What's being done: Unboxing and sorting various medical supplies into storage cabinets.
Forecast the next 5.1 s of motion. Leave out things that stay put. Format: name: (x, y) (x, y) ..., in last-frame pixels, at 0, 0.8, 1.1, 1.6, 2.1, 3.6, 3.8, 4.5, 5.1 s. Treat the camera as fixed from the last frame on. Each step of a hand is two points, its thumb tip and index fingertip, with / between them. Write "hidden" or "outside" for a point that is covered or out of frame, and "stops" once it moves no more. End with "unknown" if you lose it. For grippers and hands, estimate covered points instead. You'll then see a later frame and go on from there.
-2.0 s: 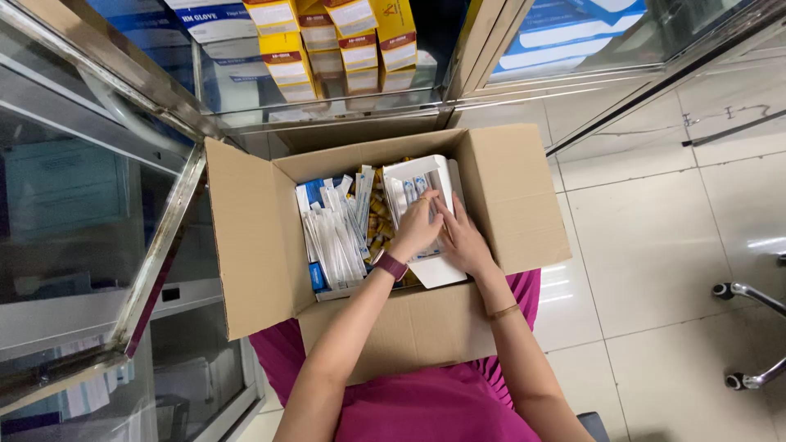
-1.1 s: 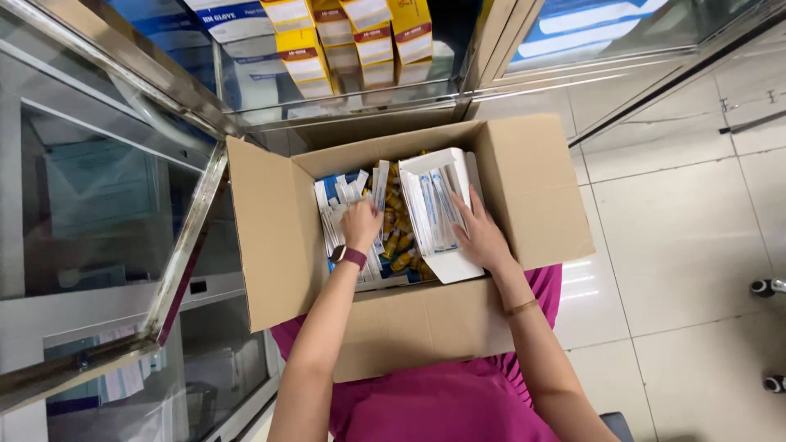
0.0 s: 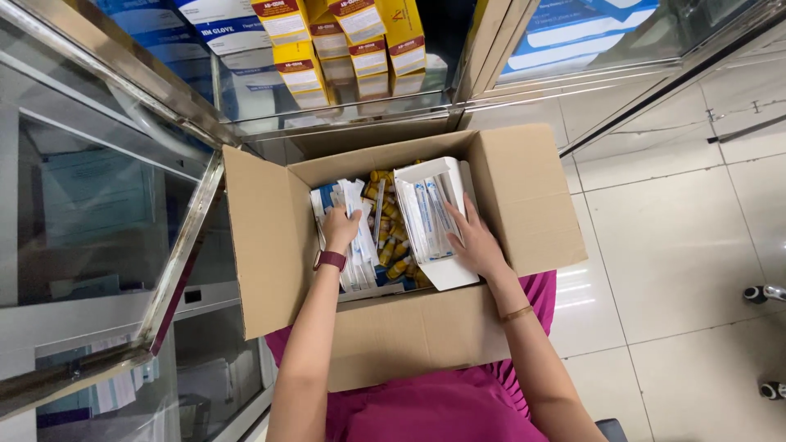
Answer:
white sealed syringe packet: (351, 206) (364, 225) (432, 230) (431, 220) (431, 220) hidden hidden hidden hidden
white sealed syringe packet: (378, 211) (378, 211) (378, 211) (378, 211) (378, 211) (415, 251) (433, 221) (431, 216) hidden
white sealed syringe packet: hidden hidden hidden hidden hidden hidden hidden (362, 213) (433, 227)
left hand: (360, 210)/(349, 215) (364, 227)/(352, 231) (436, 241)/(424, 228) (401, 209)/(394, 206) (367, 233)/(362, 232) (418, 267)/(419, 267) (437, 241)/(424, 247) (377, 230)/(369, 235) (419, 211)/(409, 215)

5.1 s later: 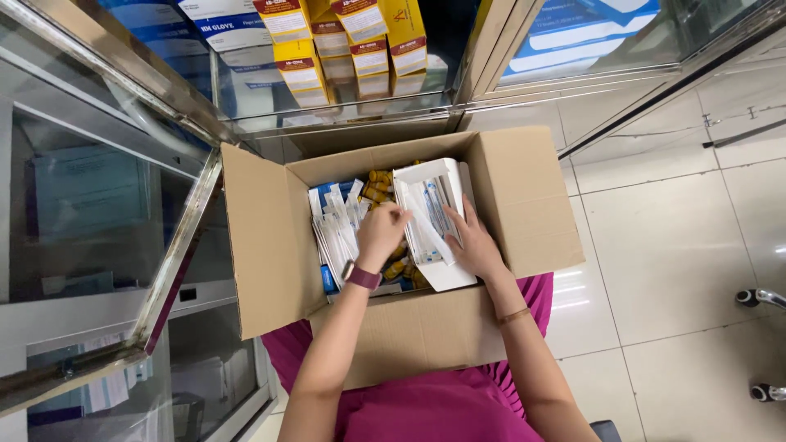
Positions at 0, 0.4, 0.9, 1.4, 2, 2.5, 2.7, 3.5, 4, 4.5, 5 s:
white sealed syringe packet: hidden (337, 219) (340, 210) (430, 233) (427, 222) (422, 205) (420, 202) (426, 219) hidden hidden hidden
white sealed syringe packet: hidden hidden hidden hidden hidden hidden hidden hidden (344, 228) (350, 225) (424, 230)
left hand: (411, 212)/(402, 215) (354, 249)/(340, 247) (349, 223)/(341, 225) (434, 217)/(424, 225) (406, 205)/(402, 207) (442, 239)/(446, 235) (437, 244)/(441, 243) (339, 237)/(324, 227) (336, 239)/(333, 234) (349, 221)/(344, 224) (415, 226)/(415, 226)

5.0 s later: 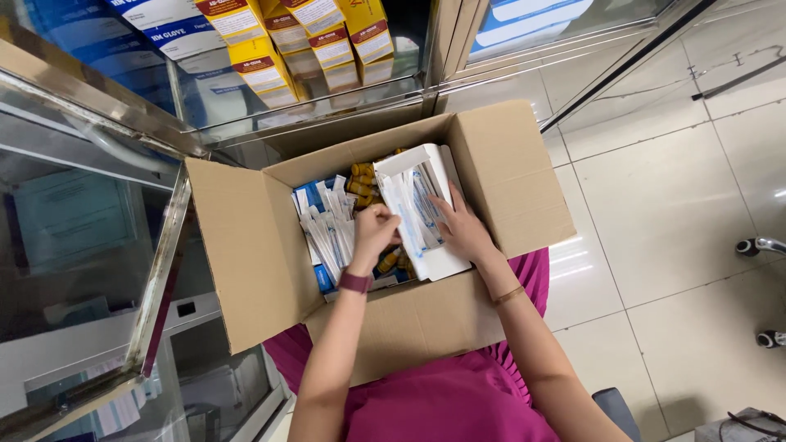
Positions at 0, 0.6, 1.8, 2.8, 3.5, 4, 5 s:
white sealed syringe packet: hidden hidden hidden (315, 219) (362, 219) (410, 213) (410, 213)
left hand: (398, 219)/(398, 219) (387, 195)/(389, 197) (383, 187)/(380, 198) (340, 239)/(310, 227) (362, 211)/(356, 217) (382, 222)/(382, 224) (351, 235)/(342, 236)

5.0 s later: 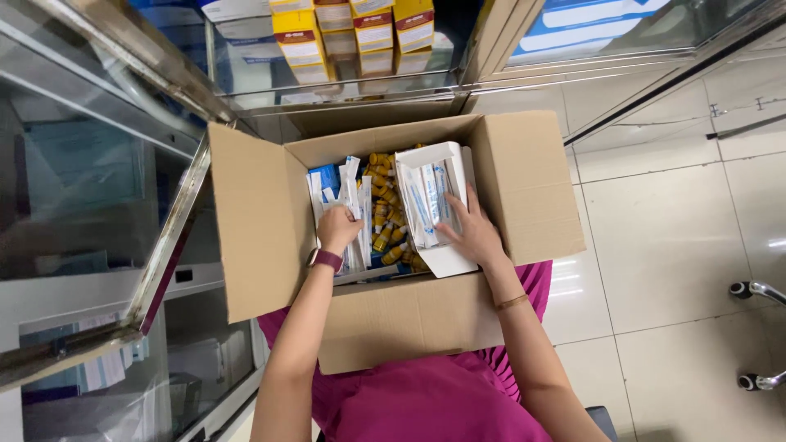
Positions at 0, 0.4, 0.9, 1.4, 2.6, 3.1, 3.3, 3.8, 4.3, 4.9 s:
white sealed syringe packet: (349, 203) (427, 207) (421, 207) (421, 207) hidden hidden hidden hidden hidden hidden
white sealed syringe packet: (367, 274) (367, 274) (367, 274) (367, 274) (367, 274) (367, 274) (367, 274) (379, 274) (411, 227) (429, 206)
left hand: (359, 223)/(350, 223) (434, 235)/(436, 222) (358, 218)/(342, 220) (359, 224)/(350, 223) (374, 228)/(353, 225) (365, 219)/(329, 203) (356, 217)/(323, 206) (387, 267)/(390, 260) (411, 241)/(405, 242) (411, 227)/(406, 222)
right hand: (438, 225)/(447, 193) (445, 223)/(449, 194) (446, 224)/(447, 195) (447, 223)/(448, 194) (449, 224)/(449, 197) (450, 224)/(449, 195) (450, 221)/(450, 193) (450, 223)/(451, 195) (450, 221)/(452, 193) (451, 214)/(452, 190)

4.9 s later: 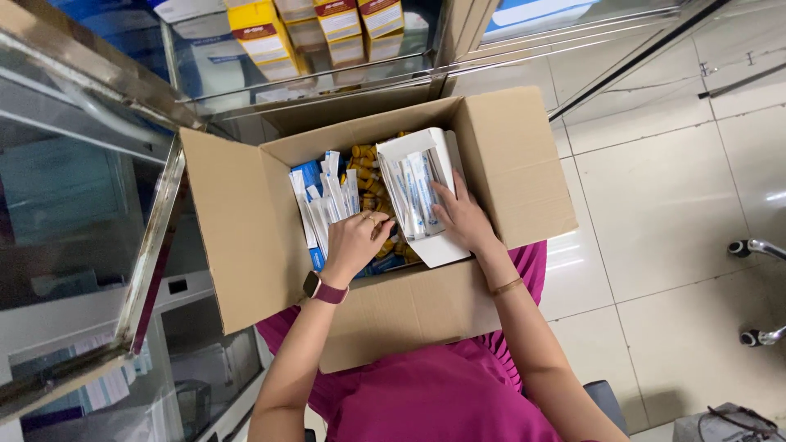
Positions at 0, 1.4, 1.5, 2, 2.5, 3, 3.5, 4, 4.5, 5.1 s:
white sealed syringe packet: hidden hidden hidden hidden (316, 201) (312, 194) (408, 202) (421, 200) (418, 199) hidden
left hand: (393, 224)/(388, 220) (348, 180)/(347, 178) (334, 200)/(321, 201) (331, 217)/(326, 215) (348, 208)/(332, 215) (321, 194)/(312, 201) (392, 163)/(396, 177) (419, 168)/(418, 169) (317, 205)/(315, 207) (319, 214)/(316, 212)
right hand: (435, 207)/(433, 182) (437, 217)/(431, 186) (437, 216)/(432, 186) (437, 219)/(433, 188) (437, 218)/(433, 187) (437, 218)/(433, 186) (434, 208)/(435, 180) (437, 211)/(440, 207) (429, 226)/(434, 180) (432, 217)/(422, 196)

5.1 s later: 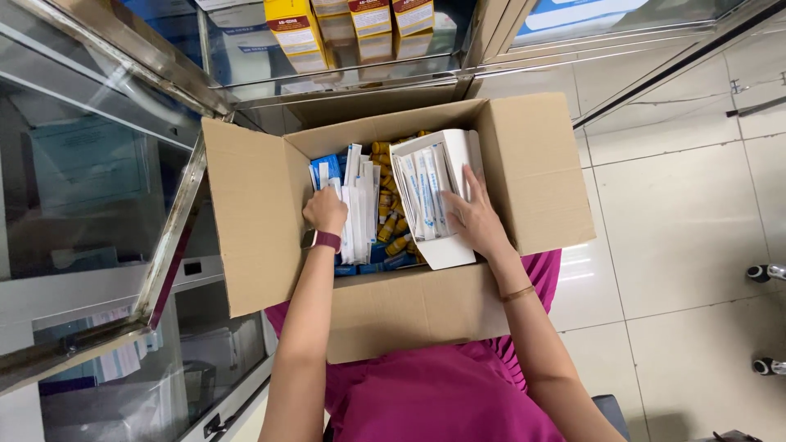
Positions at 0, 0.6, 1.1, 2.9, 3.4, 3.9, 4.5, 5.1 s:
white sealed syringe packet: (335, 194) (430, 206) (435, 187) hidden hidden hidden hidden hidden
left hand: (336, 202)/(333, 200) (431, 179)/(420, 196) (428, 154)/(419, 173) unknown
right hand: (450, 213)/(442, 192) (455, 200)/(449, 180) (448, 209)/(451, 178) (412, 225)/(413, 201) (409, 223)/(407, 198) (411, 210)/(412, 180) (444, 201)/(445, 168) (444, 200)/(443, 170)

